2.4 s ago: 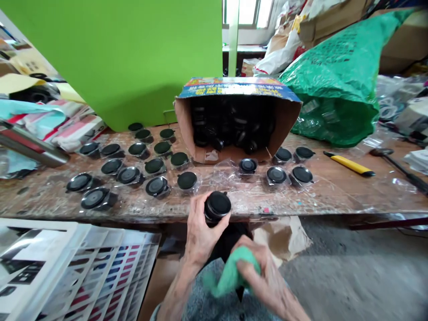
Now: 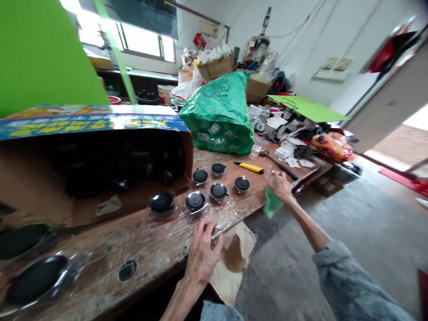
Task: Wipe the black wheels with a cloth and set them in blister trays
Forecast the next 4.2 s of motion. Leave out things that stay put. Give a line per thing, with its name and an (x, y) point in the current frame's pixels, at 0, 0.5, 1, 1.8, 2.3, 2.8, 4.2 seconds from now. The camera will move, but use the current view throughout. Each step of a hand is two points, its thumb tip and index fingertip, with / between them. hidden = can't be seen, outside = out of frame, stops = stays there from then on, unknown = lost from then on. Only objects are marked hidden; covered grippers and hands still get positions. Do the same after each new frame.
green cloth: (272, 202) hidden hidden (146, 311) outside outside outside
clear blister tray: (272, 175) (217, 204) (112, 260) stops
left hand: (221, 235)/(221, 225) (126, 193)/(113, 185) (129, 198)/(113, 180) outside/(125, 305) outside/(112, 314) outside/(97, 319) outside

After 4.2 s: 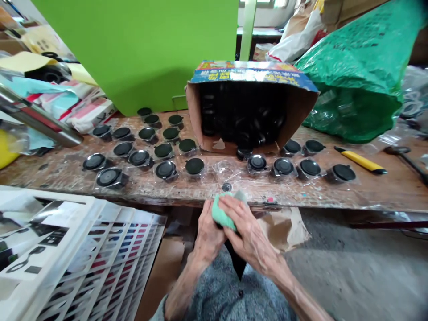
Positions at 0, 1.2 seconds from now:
green cloth: (223, 211) (242, 193)
left hand: (228, 218)/(225, 205) (229, 173)/(226, 166)
right hand: (232, 227)/(220, 207) (240, 177)/(238, 175)

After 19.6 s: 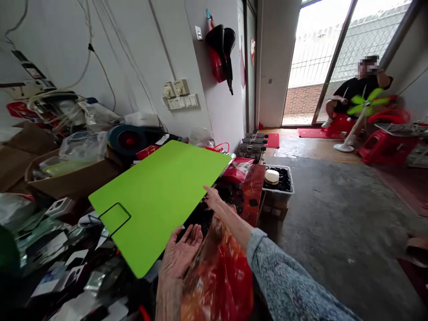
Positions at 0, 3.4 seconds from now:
lime green board with black handle: (162, 196) (173, 174)
left hand: (184, 230)/(190, 227) (158, 201)/(162, 197)
right hand: (206, 185)/(204, 187) (195, 164)/(196, 165)

